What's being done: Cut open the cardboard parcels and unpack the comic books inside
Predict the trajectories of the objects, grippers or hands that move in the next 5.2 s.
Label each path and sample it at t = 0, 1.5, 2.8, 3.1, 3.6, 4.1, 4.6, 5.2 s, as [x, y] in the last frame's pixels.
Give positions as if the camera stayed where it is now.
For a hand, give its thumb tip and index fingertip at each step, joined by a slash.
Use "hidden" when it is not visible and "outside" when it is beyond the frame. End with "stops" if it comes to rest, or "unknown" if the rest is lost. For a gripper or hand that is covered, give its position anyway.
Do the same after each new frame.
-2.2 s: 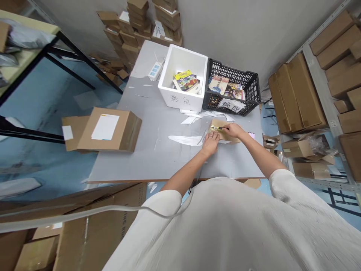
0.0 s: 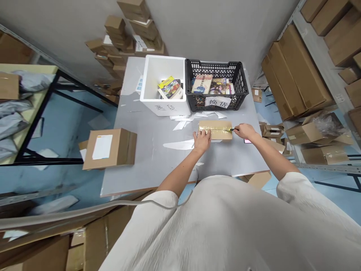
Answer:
black and yellow utility knife: [234, 129] [238, 128] [235, 129] [237, 132] [238, 136] [240, 132] [237, 134] [236, 133]
left hand: [209, 139]/[210, 130] [218, 140]/[219, 130] [216, 140]/[219, 132] [217, 140]/[219, 131] [217, 139]/[219, 131] [219, 134]/[220, 126] [218, 130]/[219, 120] [219, 130]/[219, 122]
right hand: [235, 130]/[235, 132] [241, 130]/[239, 130] [239, 128]/[235, 128] [240, 132]/[235, 132] [238, 136]/[237, 137] [242, 133]/[240, 134] [238, 137]/[236, 132] [237, 137]/[235, 131]

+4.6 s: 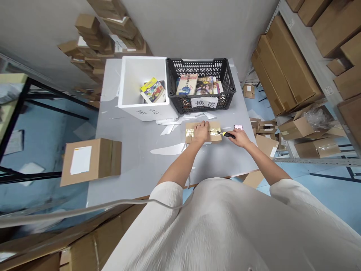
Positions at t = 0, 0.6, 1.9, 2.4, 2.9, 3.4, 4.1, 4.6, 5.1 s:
black and yellow utility knife: [228, 135] [227, 134] [223, 127] [208, 126] [214, 137] [211, 126] [225, 130] [228, 145] [233, 136]
left hand: [208, 132]/[209, 121] [209, 132]/[209, 123] [208, 136]/[207, 128] [198, 143]/[200, 140] [199, 140]/[200, 136] [215, 145]/[209, 133] [206, 152]/[215, 137] [210, 149]/[214, 138] [211, 149]/[215, 138]
right hand: [229, 138]/[227, 132] [228, 137]/[226, 132] [223, 130]/[222, 126] [209, 130]/[208, 127] [215, 141]/[215, 137] [209, 128]/[211, 127] [224, 132]/[225, 132] [223, 141]/[226, 142] [232, 139]/[234, 138]

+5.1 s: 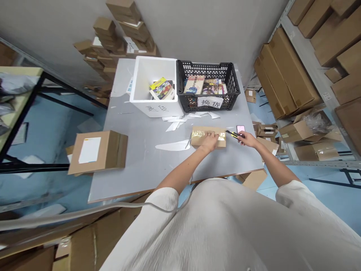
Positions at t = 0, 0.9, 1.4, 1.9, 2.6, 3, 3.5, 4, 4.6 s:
black and yellow utility knife: [235, 135] [233, 138] [235, 142] [235, 143] [235, 139] [232, 143] [232, 141] [236, 138] [234, 137]
left hand: [214, 146]/[218, 137] [214, 147]/[218, 138] [214, 147]/[218, 138] [214, 147]/[218, 138] [214, 137]/[217, 129] [213, 137]/[218, 130] [215, 138]/[217, 128] [215, 137]/[215, 130] [210, 142]/[209, 134]
right hand: [235, 137]/[236, 137] [235, 139]/[233, 140] [234, 144]/[235, 146] [235, 144]/[235, 146] [235, 140]/[236, 141] [234, 145]/[233, 142] [232, 144]/[231, 140] [237, 141]/[237, 137] [232, 139]/[234, 136]

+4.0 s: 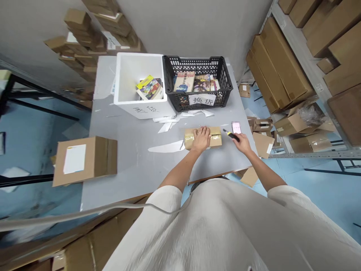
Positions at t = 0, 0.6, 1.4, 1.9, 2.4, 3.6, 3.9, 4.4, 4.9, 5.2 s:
black and yellow utility knife: [232, 135] [230, 134] [228, 144] [228, 144] [225, 151] stops
left hand: [210, 135]/[210, 128] [205, 141]/[204, 133] [195, 149]/[191, 138] [196, 149]/[190, 138] [193, 144]/[191, 136] [193, 146]/[194, 137] [193, 146]/[194, 137] [196, 156]/[199, 150] [194, 156]/[197, 143] [191, 154]/[186, 135]
right hand: [233, 138]/[233, 134] [228, 136]/[229, 134] [227, 145]/[229, 145] [224, 145]/[228, 144] [220, 138]/[221, 133] [215, 130]/[214, 124] [214, 126]/[214, 125] [211, 135]/[214, 124] stops

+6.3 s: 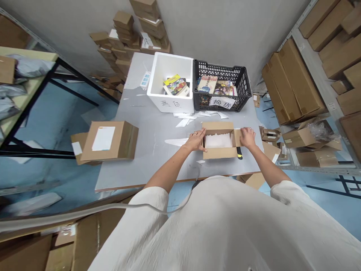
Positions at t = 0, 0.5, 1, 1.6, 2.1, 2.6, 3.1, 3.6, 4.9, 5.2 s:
white foam-wrapped comic book: [218, 141] [218, 141] [218, 139] [217, 138] [218, 139] [215, 139] [215, 139] [215, 140] [245, 141] [239, 148]
left hand: [207, 151]/[206, 129] [208, 152]/[207, 130] [207, 152]/[205, 130] [207, 153]/[206, 130] [207, 154]/[206, 130] [208, 153]/[206, 129] [209, 152]/[207, 129] [208, 152]/[207, 128] [203, 152]/[200, 142] [203, 153]/[199, 142]
right hand: [241, 136]/[240, 129] [215, 142]/[210, 144] unknown

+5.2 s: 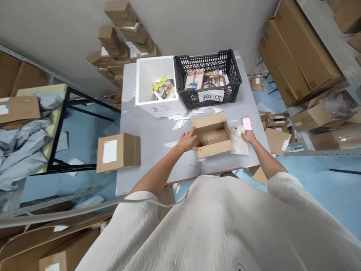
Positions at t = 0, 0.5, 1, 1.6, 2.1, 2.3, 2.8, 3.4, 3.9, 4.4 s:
small taped cardboard box: [211, 135] [211, 136] [211, 134] [211, 131] [184, 124] [175, 122] [171, 124] stops
left hand: [200, 151]/[196, 141] [201, 150]/[197, 138] [194, 140]/[185, 129] [203, 155]/[197, 132] [181, 148]/[167, 124] [172, 145]/[158, 124] [172, 141]/[160, 124] [200, 140]/[202, 132] [226, 147]/[229, 141] [234, 150]/[234, 143]
right hand: [242, 134]/[243, 134] [236, 131]/[236, 126] [229, 133]/[230, 127] [227, 133]/[227, 127] [200, 128]/[201, 122] [190, 127]/[191, 121] [188, 123]/[190, 122] [224, 134]/[223, 133] [245, 140]/[245, 138] [244, 142]/[244, 137]

